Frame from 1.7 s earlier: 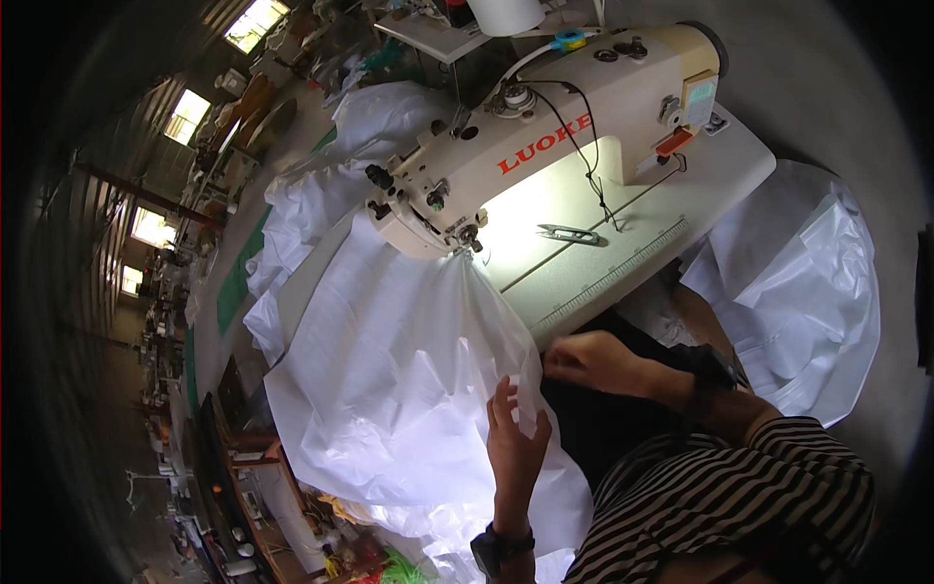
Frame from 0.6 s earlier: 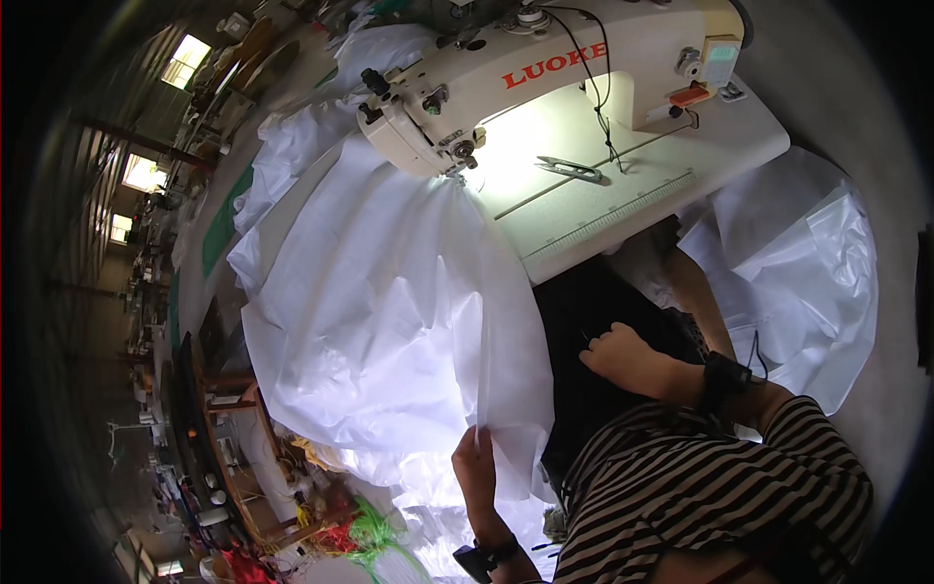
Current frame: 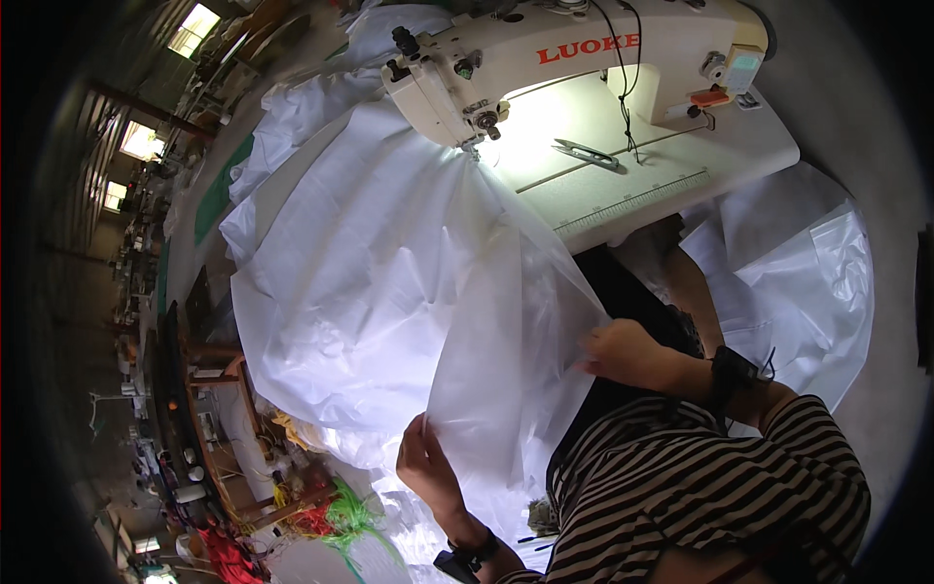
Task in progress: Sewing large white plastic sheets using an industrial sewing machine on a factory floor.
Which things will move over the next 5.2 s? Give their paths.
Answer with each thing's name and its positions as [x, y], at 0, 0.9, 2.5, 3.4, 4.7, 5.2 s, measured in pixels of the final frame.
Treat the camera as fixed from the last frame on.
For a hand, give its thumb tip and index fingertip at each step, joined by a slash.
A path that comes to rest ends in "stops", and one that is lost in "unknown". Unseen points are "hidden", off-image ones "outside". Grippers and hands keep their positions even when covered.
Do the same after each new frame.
large white plastic sheet: [394, 292] [406, 310] [393, 294] [363, 239] [375, 264] [377, 263]
left hand: [427, 427]/[425, 420] [532, 473]/[523, 455] [560, 466]/[562, 465] [539, 339]/[538, 343] [504, 330]/[490, 329] [536, 335]/[495, 309]
right hand: [583, 367]/[595, 358] [556, 524]/[534, 517] [575, 401]/[545, 398] [515, 254]/[511, 218] [568, 396]/[576, 392] [580, 391]/[597, 389]

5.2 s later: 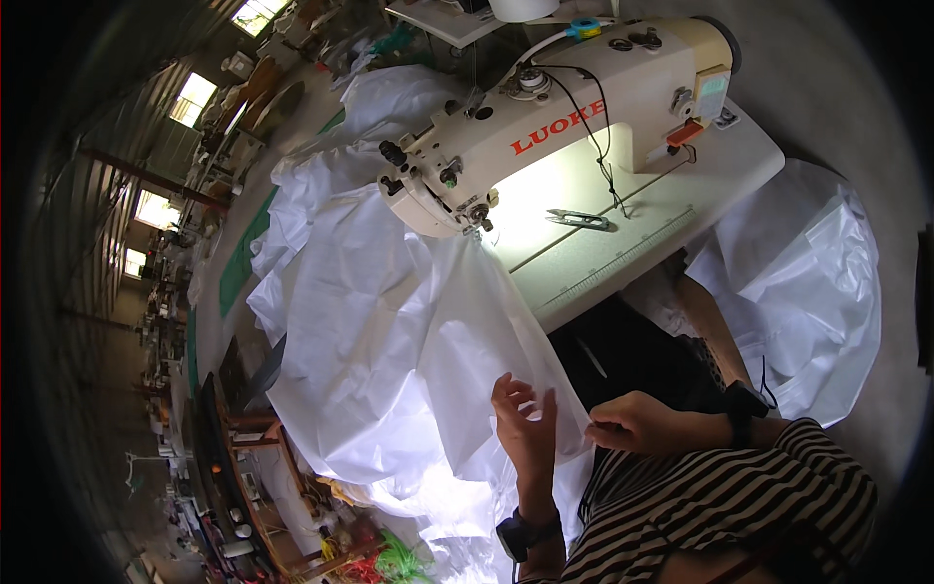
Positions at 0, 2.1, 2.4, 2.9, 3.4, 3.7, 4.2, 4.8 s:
large white plastic sheet: [401, 350] [403, 330] [398, 322] [396, 314] [392, 314] [399, 316] [356, 334] [303, 328]
left hand: [549, 393]/[509, 376] [396, 417]/[392, 418] [378, 350]/[369, 344] [362, 316]/[353, 311] [370, 321]/[361, 321] [533, 372]/[484, 354] [404, 416]/[396, 395] [390, 424]/[382, 395]
right hand: [590, 439]/[606, 434] [541, 335]/[524, 301] [517, 293]/[498, 263] [518, 292]/[494, 263] [511, 276]/[488, 252] [518, 275]/[499, 249] [478, 404]/[465, 393] [440, 391]/[432, 373]

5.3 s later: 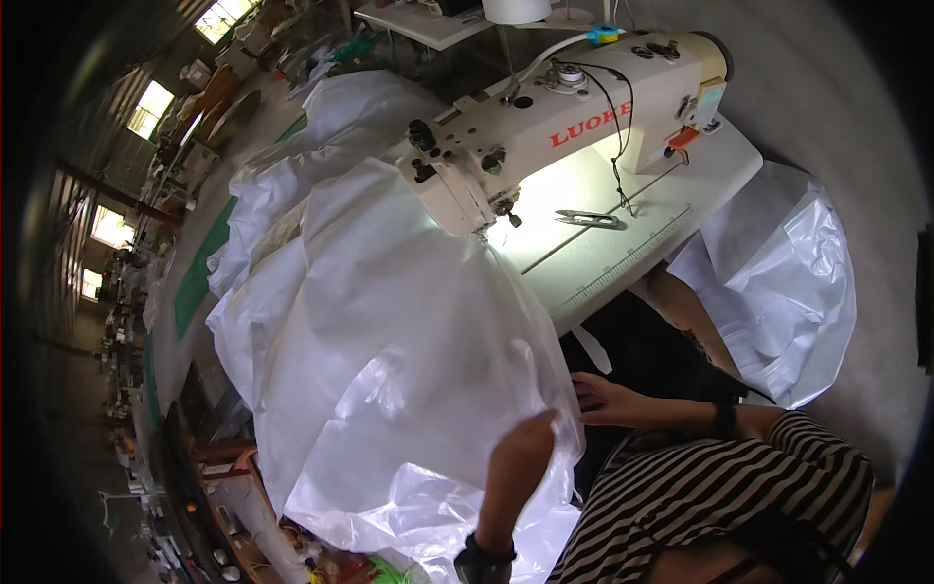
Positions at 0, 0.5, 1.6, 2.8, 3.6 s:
large white plastic sheet: [401, 336] [404, 357] [403, 355] [385, 357] [449, 383]
left hand: [549, 436]/[552, 413] [435, 395]/[408, 370] [582, 411]/[581, 409] [477, 547]/[475, 529] [496, 372]/[473, 341]
right hand: [579, 417]/[569, 385] [590, 409]/[583, 413] [602, 394]/[590, 405] [583, 375]/[583, 379] [622, 399]/[622, 406]

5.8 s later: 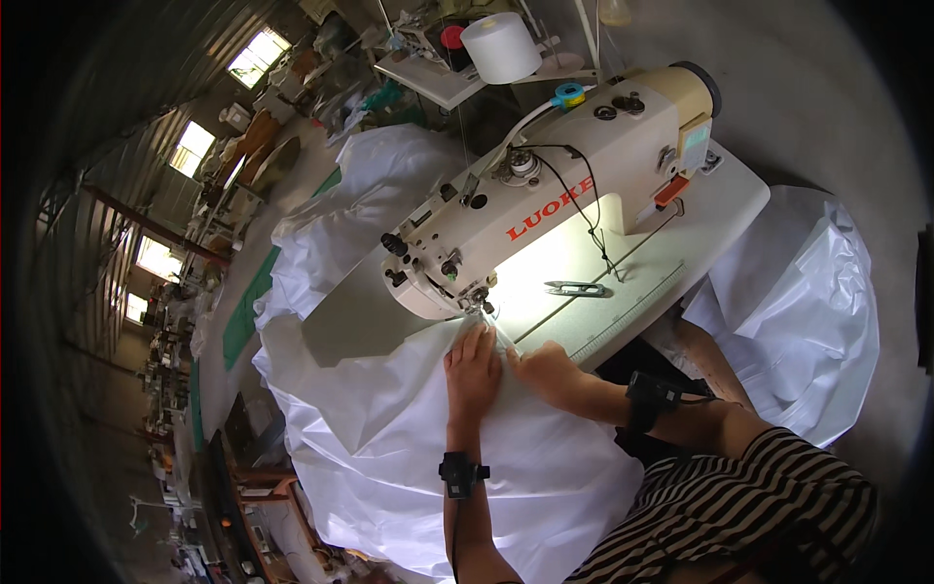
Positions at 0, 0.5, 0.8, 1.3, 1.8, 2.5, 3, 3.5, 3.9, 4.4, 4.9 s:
large white plastic sheet: [423, 416] [414, 419] [415, 415] [411, 402] [433, 426] [423, 435] [432, 440] [442, 455] [435, 446] [435, 457] [427, 452]
left hand: [496, 356]/[491, 330] [471, 358]/[471, 336] [476, 342]/[467, 322] [459, 338]/[457, 326] [558, 496]/[551, 484] [466, 541]/[463, 537] [530, 562]/[523, 558] [561, 553]/[563, 546] [533, 558]/[534, 554] [583, 548]/[583, 541] [609, 533]/[607, 534]
right hand: [526, 367]/[510, 349] [517, 362]/[500, 339] [528, 366]/[510, 346] [518, 358]/[513, 339] [596, 514]/[590, 505] [572, 463]/[565, 437] [598, 548]/[595, 543] outside [575, 484]/[590, 470] [609, 571]/[611, 558] [552, 482]/[527, 443]

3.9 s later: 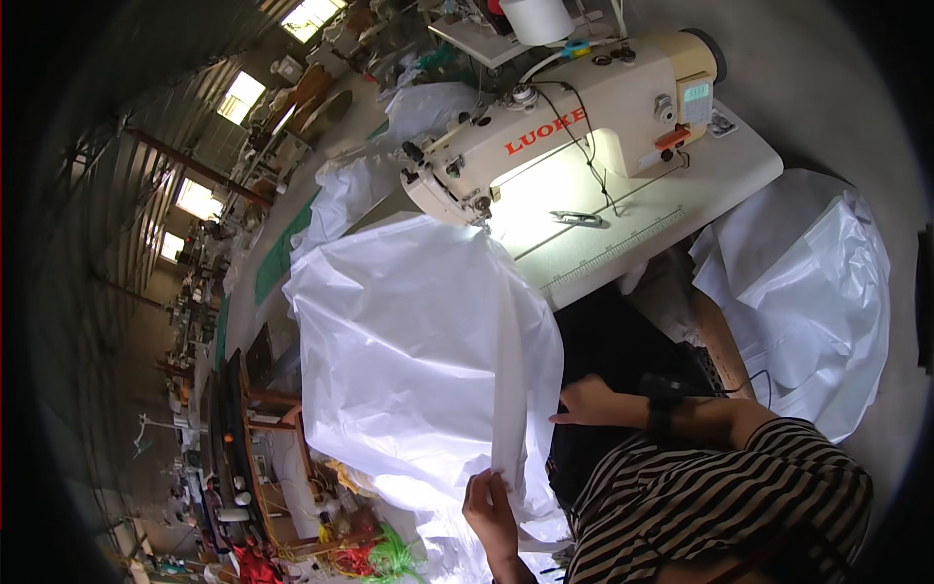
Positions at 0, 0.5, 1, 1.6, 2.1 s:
large white plastic sheet: [426, 350] [418, 346] [413, 343] [396, 317] [398, 316]
left hand: [493, 478]/[495, 473] [543, 476]/[545, 468] [571, 464]/[568, 462] [544, 385]/[540, 386] [523, 315]/[521, 299]
right hand: [556, 423]/[574, 413] [562, 505]/[567, 491] [524, 397]/[510, 358] [527, 322]/[522, 291] [506, 271]/[509, 258]

